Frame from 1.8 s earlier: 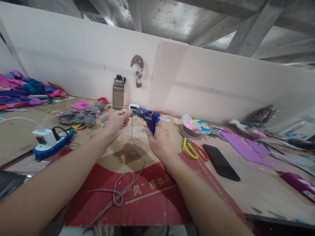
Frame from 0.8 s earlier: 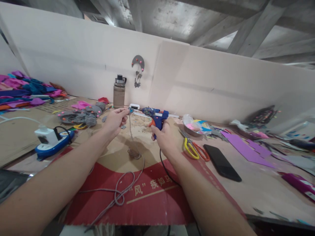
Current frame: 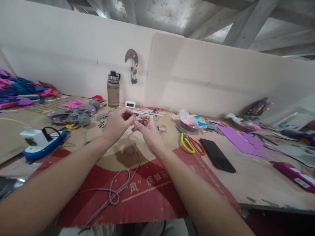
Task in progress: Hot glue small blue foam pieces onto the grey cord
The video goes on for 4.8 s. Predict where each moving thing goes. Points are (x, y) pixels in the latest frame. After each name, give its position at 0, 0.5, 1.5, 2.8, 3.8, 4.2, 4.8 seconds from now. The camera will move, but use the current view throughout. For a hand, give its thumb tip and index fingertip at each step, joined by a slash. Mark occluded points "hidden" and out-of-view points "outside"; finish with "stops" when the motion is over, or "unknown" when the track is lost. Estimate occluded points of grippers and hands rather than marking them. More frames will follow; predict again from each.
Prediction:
small blue foam piece: (135, 117) (137, 117) (137, 117) (140, 120) (140, 122) (129, 113) (111, 105)
left hand: (134, 117)/(135, 115) (136, 117)/(138, 116) (136, 116)/(137, 118) (138, 117)/(140, 118) (139, 122)/(139, 124) (130, 112)/(130, 113) (113, 104)/(111, 106)
right hand: (136, 121)/(143, 118) (137, 120)/(142, 119) (140, 117)/(141, 121) (144, 119)/(144, 123) (141, 123)/(141, 123) (135, 128)/(132, 130) (116, 157)/(114, 158)

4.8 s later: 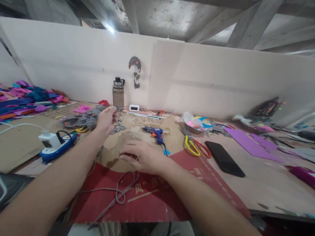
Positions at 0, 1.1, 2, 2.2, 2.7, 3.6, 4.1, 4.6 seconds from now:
blue hot glue gun: (157, 133) (154, 127) (152, 115) (153, 116) (145, 117) stops
small blue foam piece: (117, 109) (123, 110) (127, 111) (126, 110) (128, 111) stops
left hand: (118, 108)/(117, 110) (124, 109)/(124, 110) (127, 110)/(127, 111) (126, 109)/(128, 111) (129, 110)/(130, 112) stops
right hand: (122, 158)/(120, 159) (157, 132)/(157, 133) (149, 124)/(151, 120) (149, 125)/(150, 120) (145, 128)/(144, 124) stops

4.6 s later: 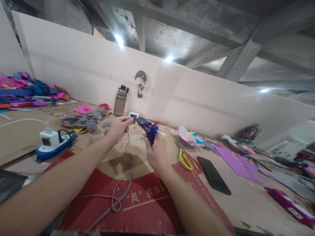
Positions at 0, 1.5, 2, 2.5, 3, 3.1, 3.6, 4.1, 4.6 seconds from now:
blue hot glue gun: (149, 128) (156, 127) (147, 143) (150, 141) stops
small blue foam piece: (134, 120) (133, 118) (138, 122) (144, 127) (145, 131) (145, 131) (145, 132) stops
left hand: (134, 119)/(134, 121) (133, 118)/(133, 120) (138, 123)/(138, 122) (143, 128)/(143, 128) (144, 131)/(144, 132) (145, 132)/(144, 132) (145, 133)/(145, 134) (147, 136)/(148, 135) (146, 136)/(145, 138)
right hand: (147, 137)/(147, 131) (152, 134)/(153, 130) (151, 133)/(152, 132) (147, 132)/(147, 132) (149, 131)/(149, 132) (149, 131)/(149, 132) (149, 131)/(149, 131) (150, 133)/(148, 133) (149, 134)/(148, 134)

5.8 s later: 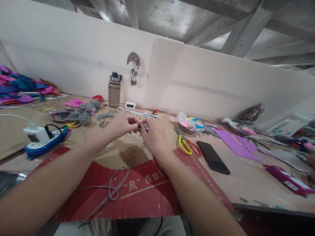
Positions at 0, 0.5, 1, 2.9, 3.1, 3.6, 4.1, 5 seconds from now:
small blue foam piece: (139, 124) (138, 120) (139, 118) (147, 120) (147, 120) (142, 125) (139, 125) (139, 124)
left hand: (138, 126)/(140, 127) (137, 119)/(137, 120) (138, 118)/(137, 120) (134, 117)/(132, 125) (135, 115)/(133, 123) (142, 125)/(143, 125) (139, 124)/(139, 126) (138, 124)/(139, 126)
right hand: (143, 124)/(142, 123) (141, 122)/(140, 126) (141, 120)/(141, 127) (151, 121)/(150, 123) (150, 121)/(149, 124) (145, 125)/(145, 127) (143, 124)/(141, 125) (144, 125)/(142, 124)

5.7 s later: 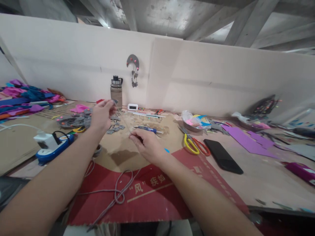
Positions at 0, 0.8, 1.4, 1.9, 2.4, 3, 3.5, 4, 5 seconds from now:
blue hot glue gun: (150, 130) (147, 131) (154, 109) (146, 113) (145, 114) (145, 115) (145, 114) (145, 115) (150, 130)
small blue foam piece: (115, 102) (126, 107) (128, 108) (127, 109) (128, 109) (126, 110) (126, 109) (127, 110) (132, 112)
left hand: (115, 103)/(115, 103) (125, 107)/(124, 106) (126, 109)/(127, 110) (126, 109)/(126, 110) (127, 109)/(127, 110) (127, 109)/(127, 110) (127, 109)/(126, 111) (128, 109)/(127, 111) (133, 113)/(132, 112)
right hand: (132, 137)/(130, 142) (150, 137)/(153, 136) (152, 120)/(152, 115) (146, 125)/(144, 120) (146, 126)/(145, 120) (145, 126)/(145, 121) (145, 126)/(145, 120) (144, 126)/(145, 121) (153, 127)/(157, 130)

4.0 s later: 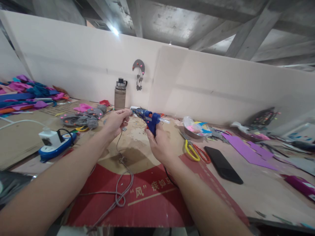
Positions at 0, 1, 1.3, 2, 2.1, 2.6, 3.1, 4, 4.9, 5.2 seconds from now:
blue hot glue gun: (150, 118) (153, 133) (164, 135) (164, 135) (164, 135) (164, 135) (164, 135) hidden hidden hidden
small blue foam piece: (131, 112) (137, 114) (141, 119) (144, 120) (144, 120) (145, 121) (148, 126) (146, 129) (146, 124) (145, 124)
left hand: (133, 112)/(132, 113) (137, 115)/(136, 114) (140, 120)/(140, 118) (143, 120)/(141, 120) (143, 120)/(142, 120) (145, 122)/(145, 122) (147, 126)/(149, 123) (144, 129)/(146, 131) (146, 124)/(145, 125) (145, 124)/(144, 125)
right hand: (148, 129)/(149, 124) (156, 130)/(159, 134) (143, 123)/(148, 121) (147, 122)/(147, 124) (148, 121)/(148, 125) (149, 121)/(149, 123) (151, 126)/(152, 128) (148, 129)/(147, 127) (149, 125)/(149, 130) (147, 126)/(147, 129)

